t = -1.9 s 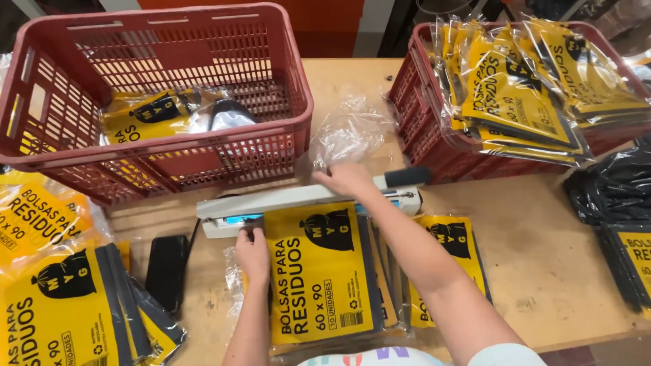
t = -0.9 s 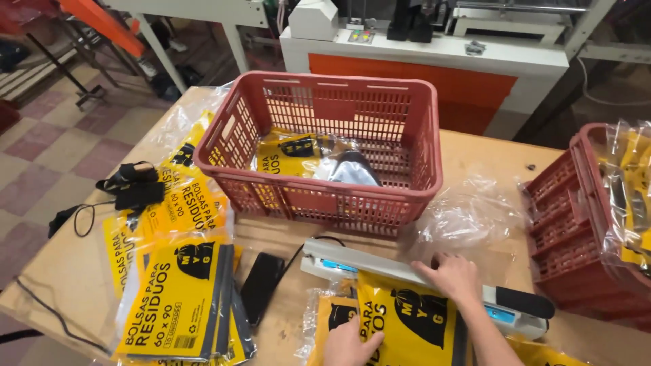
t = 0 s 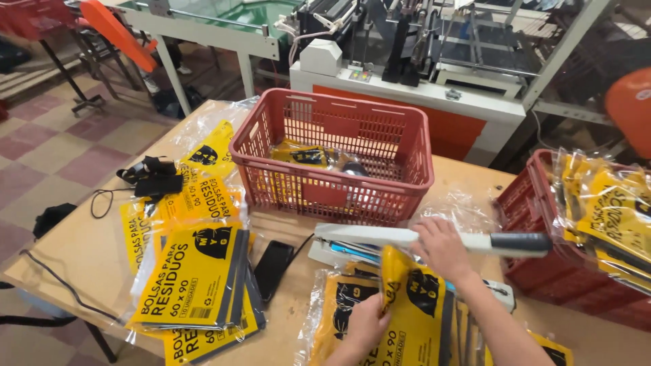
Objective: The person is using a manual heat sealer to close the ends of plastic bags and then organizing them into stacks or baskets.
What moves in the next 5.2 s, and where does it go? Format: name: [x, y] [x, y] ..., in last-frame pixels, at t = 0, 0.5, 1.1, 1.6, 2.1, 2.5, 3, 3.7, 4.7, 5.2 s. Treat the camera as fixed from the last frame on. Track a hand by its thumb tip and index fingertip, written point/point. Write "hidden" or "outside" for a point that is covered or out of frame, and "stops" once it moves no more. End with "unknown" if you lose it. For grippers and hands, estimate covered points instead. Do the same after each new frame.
white heat sealer lever with black grip: [429, 239] [427, 243] [427, 243] [427, 243] [427, 243] [427, 243] [427, 243] [427, 243] [431, 238] [407, 255]
yellow 60x90 trash bag pack: [415, 315] [412, 356] [459, 351] [501, 359] outside [533, 357] outside stops
yellow 60x90 trash bag pack: [188, 274] [188, 274] [188, 274] [190, 274] [202, 281] [209, 283] [213, 279] [383, 337] [388, 325] [391, 323]
left hand: [389, 309]/[390, 310] [388, 352]/[385, 354] [427, 358]/[419, 353] [207, 279]/[198, 278] [177, 260]/[165, 269] [185, 249]/[183, 256] [199, 246]/[189, 251] [359, 303]/[351, 282] [352, 263]/[351, 265] [349, 262]/[350, 265]
right hand: [410, 242]/[410, 229] [449, 290]/[459, 312] outside/[514, 361] unknown

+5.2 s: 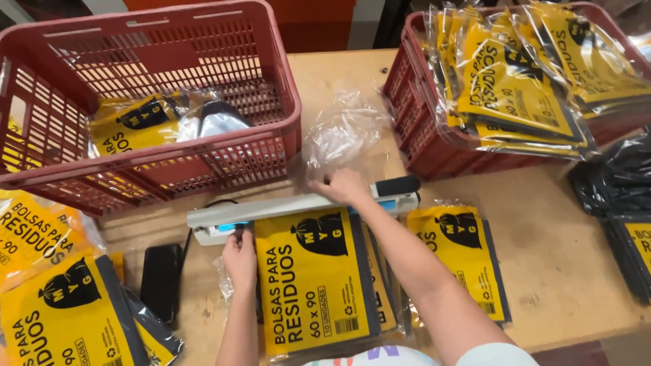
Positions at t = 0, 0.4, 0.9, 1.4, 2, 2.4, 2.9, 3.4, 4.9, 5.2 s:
yellow 60x90 trash bag pack: [313, 277] [315, 277] [312, 270] [312, 276] [320, 288] [419, 263] [441, 263] [447, 262] stops
yellow 60x90 trash bag pack: [66, 323] [66, 323] [66, 323] [66, 323] [66, 323] [66, 323] [65, 326] [246, 269] [304, 274] [308, 279]
left hand: [248, 233]/[251, 235] [275, 263]/[266, 267] [286, 261]/[270, 272] [289, 264]/[271, 271] [290, 280]/[288, 279] [276, 294]/[273, 292] [130, 329]/[110, 330] [270, 333]/[270, 320] [248, 227]/[253, 231] [246, 227]/[254, 239]
right hand: [309, 187]/[328, 194] [304, 189]/[332, 194] [301, 187]/[331, 192] [301, 183]/[330, 191] [353, 246]/[367, 225] [454, 248]/[456, 242] [438, 248]/[447, 243] [241, 291]/[255, 275] [292, 170]/[313, 165] [304, 188]/[326, 195]

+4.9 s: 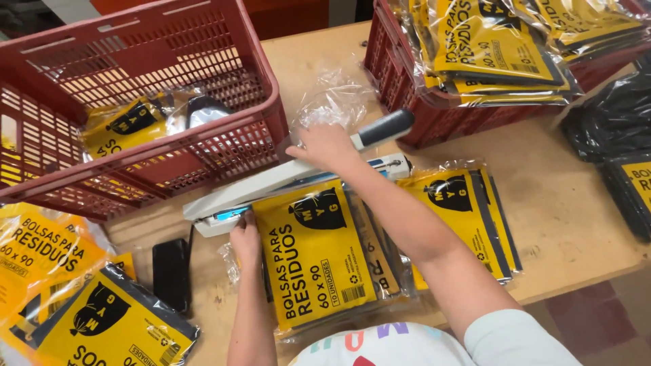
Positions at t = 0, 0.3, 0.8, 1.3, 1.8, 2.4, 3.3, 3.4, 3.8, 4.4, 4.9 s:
white heat sealer lever with black grip: [300, 168] [304, 182] [309, 177] [308, 178] [303, 177] [306, 161] stops
yellow 60x90 trash bag pack: [313, 252] [318, 256] [319, 237] [319, 237] [318, 250] [337, 280] [438, 216] [446, 211] [434, 206] [444, 229] [444, 229]
yellow 60x90 trash bag pack: [117, 330] [117, 330] [117, 330] [117, 330] [117, 330] [117, 330] [121, 340] [127, 337] [132, 333] outside [166, 325]
left hand: [253, 212]/[259, 216] [252, 213]/[261, 224] [287, 231]/[285, 238] [294, 232]/[286, 235] [288, 240]/[284, 234] [314, 283]/[313, 275] [86, 354]/outside [76, 354]/outside [73, 352]/[75, 365] [6, 347]/[6, 344] [52, 352]/outside
right hand: [286, 149]/[306, 143] [300, 166]/[324, 172] [294, 173]/[321, 174] [295, 170]/[323, 172] [303, 149]/[316, 159] [338, 224]/[365, 231] unknown

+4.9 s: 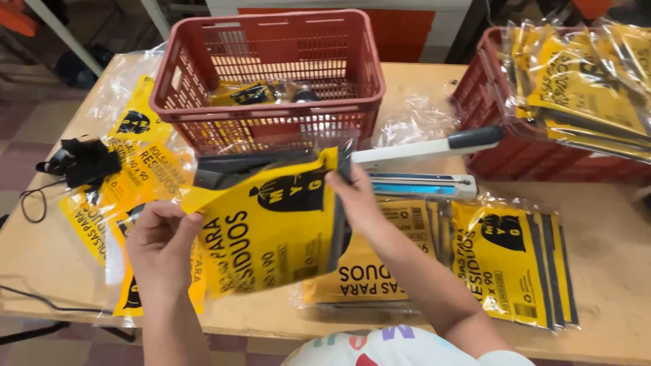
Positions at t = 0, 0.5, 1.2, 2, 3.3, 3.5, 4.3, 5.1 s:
yellow 60x90 trash bag pack: [273, 226] [350, 217] [347, 249] [353, 248] [341, 246] [351, 244] [348, 256] [392, 241]
left hand: [201, 212]/[189, 214] [263, 189]/[256, 194] [410, 256]/[383, 252] [385, 248]/[374, 248] [390, 251]/[382, 251] [387, 238]/[393, 237] [396, 222]/[388, 205] [288, 231]/[269, 240]
right hand: [323, 172]/[328, 166] [420, 167]/[432, 148] [394, 272]/[396, 272] [397, 246]/[392, 234] [375, 270]/[376, 272] [379, 270]/[384, 275] [412, 300]/[419, 304] [500, 207]/[504, 213]

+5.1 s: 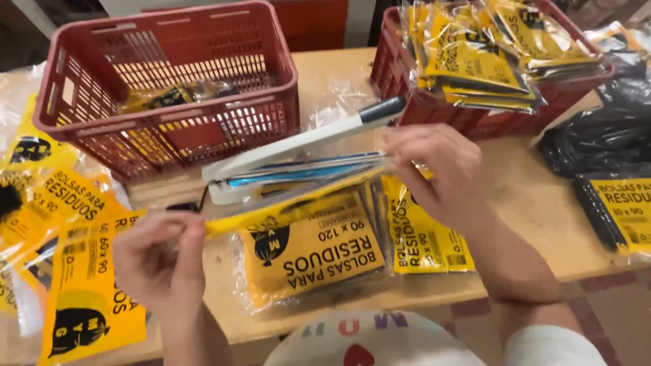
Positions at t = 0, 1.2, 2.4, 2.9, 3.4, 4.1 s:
white heat sealer lever with black grip: [305, 139] [305, 139] [306, 142] [303, 163] [302, 160] [300, 158]
yellow 60x90 trash bag pack: [295, 206] [314, 242] [313, 231] [315, 231] [313, 217] [311, 221]
left hand: [198, 220]/[175, 233] [261, 195]/[261, 196] [257, 188]/[251, 193] [255, 189]/[250, 193] [280, 187]/[263, 194] [279, 188]/[270, 201]
right hand: [389, 157]/[394, 162] [352, 174]/[357, 171] [303, 124]/[310, 122] [303, 146]/[320, 155] [300, 148]/[326, 154] [298, 148]/[324, 155]

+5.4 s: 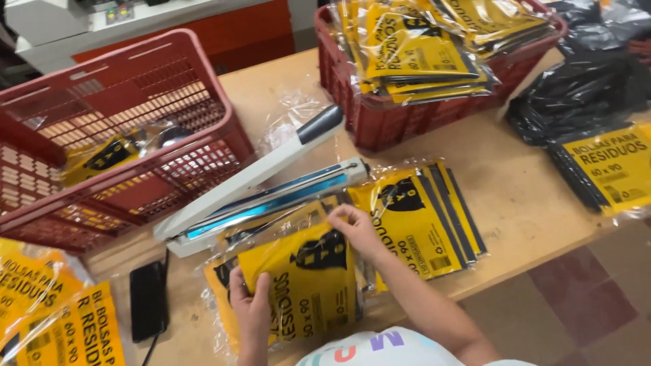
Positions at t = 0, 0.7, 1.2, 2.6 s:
yellow 60x90 trash bag pack: [300, 285] [398, 236] [412, 219] [463, 297]
left hand: [267, 273]/[261, 270] [373, 220]/[350, 198] [395, 243]/[366, 221] [455, 272]/[443, 279]
right hand: [328, 220]/[330, 225] [424, 225]/[436, 212] [440, 203]/[466, 203] [477, 322]/[469, 312]

